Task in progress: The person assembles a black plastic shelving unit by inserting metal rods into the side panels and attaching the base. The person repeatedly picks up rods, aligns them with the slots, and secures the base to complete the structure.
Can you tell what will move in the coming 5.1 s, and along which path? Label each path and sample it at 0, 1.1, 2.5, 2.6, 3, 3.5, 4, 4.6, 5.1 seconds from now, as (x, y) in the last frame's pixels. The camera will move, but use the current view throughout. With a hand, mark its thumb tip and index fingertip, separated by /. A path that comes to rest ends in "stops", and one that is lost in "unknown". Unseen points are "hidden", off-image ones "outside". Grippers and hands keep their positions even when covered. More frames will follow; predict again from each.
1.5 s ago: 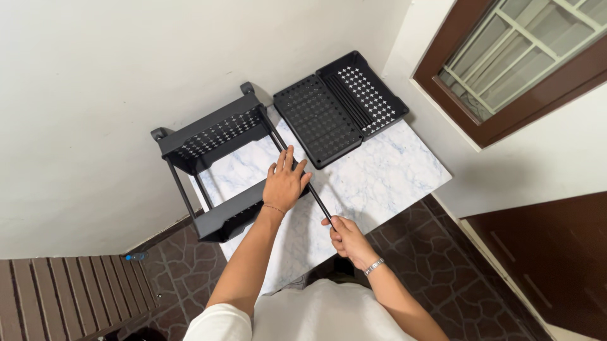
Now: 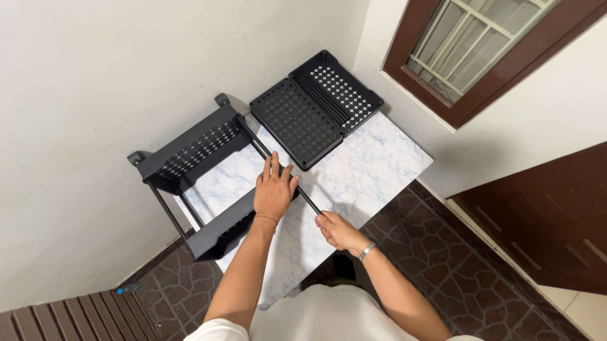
black wheeled shelving unit: (211, 182) (218, 185) (224, 176) (225, 174) (224, 188) (215, 183) stops
black metal rod: (314, 207) (324, 216) (327, 216) (326, 215) (327, 214) (341, 221) (366, 247) (412, 266) (447, 281)
left hand: (298, 178)/(290, 167) (300, 180)/(293, 169) (297, 174)/(287, 161) (297, 174)/(288, 162) (295, 177)/(287, 165) (297, 173)/(285, 165) (338, 255)/(334, 234) (415, 325)/(397, 312) (446, 334)/(434, 335)
right hand: (318, 216)/(322, 228) (335, 223)/(326, 236) (336, 223)/(332, 232) (336, 227)/(336, 234) (330, 210)/(324, 220) (327, 224)/(335, 216) (365, 239)/(361, 248) (413, 248)/(407, 253) (453, 228)/(448, 244)

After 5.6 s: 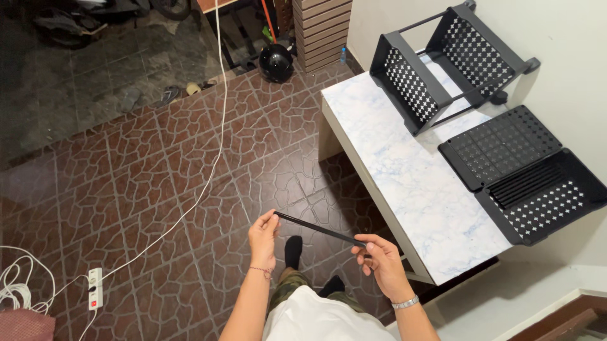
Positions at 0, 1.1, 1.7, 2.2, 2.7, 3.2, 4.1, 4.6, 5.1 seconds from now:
black metal rod: (321, 229) (376, 241) (391, 238) (377, 201) (381, 185) (426, 174) (538, 214) stops
left hand: (276, 218)/(275, 212) (323, 222)/(322, 219) (339, 211)/(338, 211) (324, 186)/(324, 189) (330, 169)/(333, 176) (330, 157)/(333, 164) (443, 164)/(439, 173) (430, 165)/(428, 170) (430, 168)/(429, 173)
right hand: (369, 244)/(357, 238) (408, 258)/(404, 247) (397, 244)/(393, 235) (397, 208)/(395, 199) (366, 178)/(366, 172) (419, 171)/(415, 170) (538, 222)/(540, 224) (531, 217)/(540, 219) (528, 215)/(541, 215)

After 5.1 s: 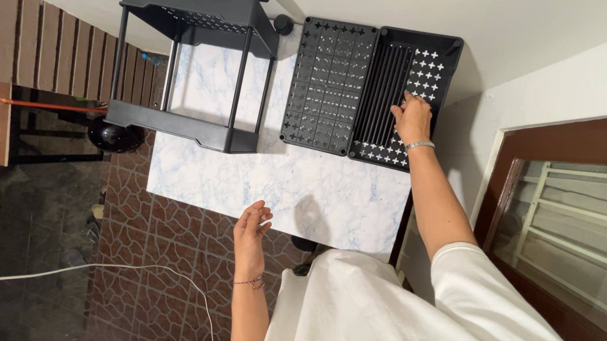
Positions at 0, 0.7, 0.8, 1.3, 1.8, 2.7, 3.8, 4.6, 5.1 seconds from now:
black wheeled shelving unit: (194, 72) (194, 72) (194, 72) (194, 72) (194, 72) (194, 72) (178, 81) (84, 140) (55, 148)
left hand: (256, 211)/(265, 204) (252, 215)/(260, 207) (251, 217)/(260, 208) (242, 228)/(253, 218) (221, 254)/(231, 241) (101, 296)/(111, 281) (85, 255)/(95, 244) (74, 179)/(91, 172) (50, 190)/(62, 182)
right hand: (394, 107)/(405, 92) (392, 107)/(402, 93) (391, 106)/(401, 92) (386, 106)/(395, 90) (364, 114)/(368, 105) (275, 262)/(275, 251) (222, 116)/(221, 118) (80, 168)/(106, 172) (34, 175)/(60, 180)

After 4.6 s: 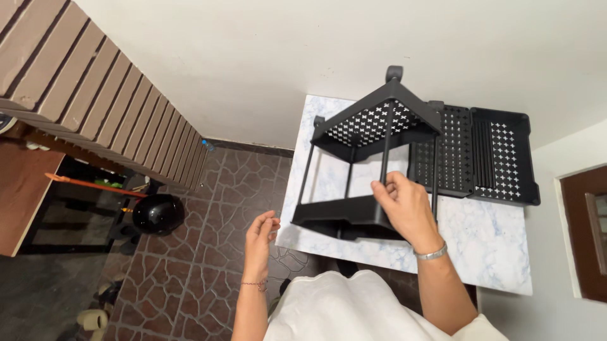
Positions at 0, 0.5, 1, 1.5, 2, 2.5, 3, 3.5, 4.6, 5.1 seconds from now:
black wheeled shelving unit: (370, 163) (348, 170) (345, 178) (336, 177) (356, 169) (363, 165) (368, 167) (374, 166) (367, 161) (367, 161)
left hand: (270, 219)/(275, 213) (223, 238)/(229, 230) (212, 249)/(219, 241) (223, 253)/(229, 245) (319, 262)/(305, 221) (350, 236)/(309, 213) (397, 228)/(380, 211) (398, 228)/(378, 227) (385, 217)/(377, 214) (382, 218)/(374, 216)
right hand: (374, 185)/(385, 190) (311, 199)/(329, 203) (299, 198)/(318, 199) (358, 183)/(357, 174) (411, 195)/(391, 192) (399, 216)/(385, 210) (400, 233)/(391, 219) (407, 232)/(403, 220) (400, 228)/(391, 218) (398, 230)/(389, 220)

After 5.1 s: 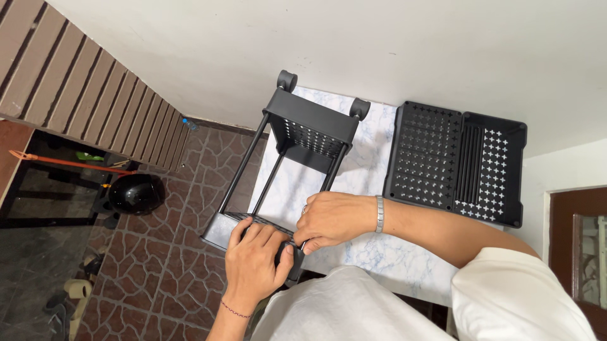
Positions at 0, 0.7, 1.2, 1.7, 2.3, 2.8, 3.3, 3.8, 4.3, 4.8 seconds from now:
black wheeled shelving unit: (285, 182) (285, 183) (284, 188) (281, 188) (279, 188) (270, 192) (272, 199) (304, 236) (349, 272) (322, 265)
left hand: (290, 244)/(285, 240) (289, 245)/(284, 241) (286, 253)/(282, 246) (286, 256)/(281, 254) (284, 255)/(279, 253) (262, 256)/(264, 240) (226, 219)/(236, 197) (296, 303)/(291, 288) (377, 340)/(363, 320) outside
right hand: (308, 258)/(305, 244) (308, 260)/(306, 244) (309, 259)/(314, 239) (311, 265)/(320, 234) (309, 266)/(318, 236) (294, 263)/(291, 236) (284, 268)/(299, 251) (390, 272)/(391, 263) (414, 323)/(419, 292) (390, 313)/(384, 288)

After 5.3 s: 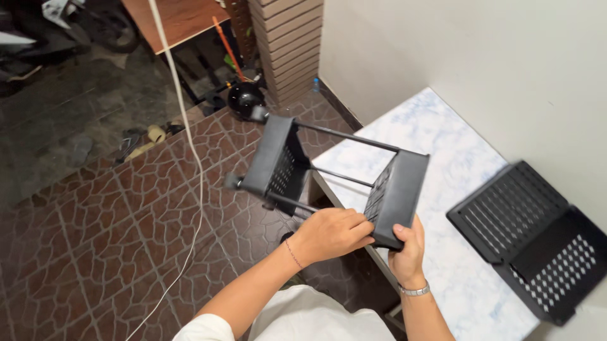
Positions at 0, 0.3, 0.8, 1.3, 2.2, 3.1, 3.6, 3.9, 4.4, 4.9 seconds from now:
black wheeled shelving unit: (334, 182) (260, 197) (219, 206) (232, 197) (257, 172) (350, 130) (426, 129) (431, 132) (415, 130) (416, 132)
left hand: (370, 239)/(362, 232) (308, 240)/(300, 233) (271, 220)/(262, 207) (285, 203)/(281, 189) (311, 181)/(312, 167) (394, 170)/(403, 160) (427, 190)/(439, 169) (406, 193)/(408, 172) (385, 156)/(381, 152) (378, 145)/(374, 143)
right hand: (401, 227)/(392, 205) (341, 216)/(330, 198) (294, 191)/(280, 177) (296, 174)/(284, 170) (329, 152)/(314, 146) (427, 158)/(415, 142) (450, 208)/(460, 190) (412, 206)/(432, 196) (361, 187)/(378, 184) (351, 168)/(362, 169)

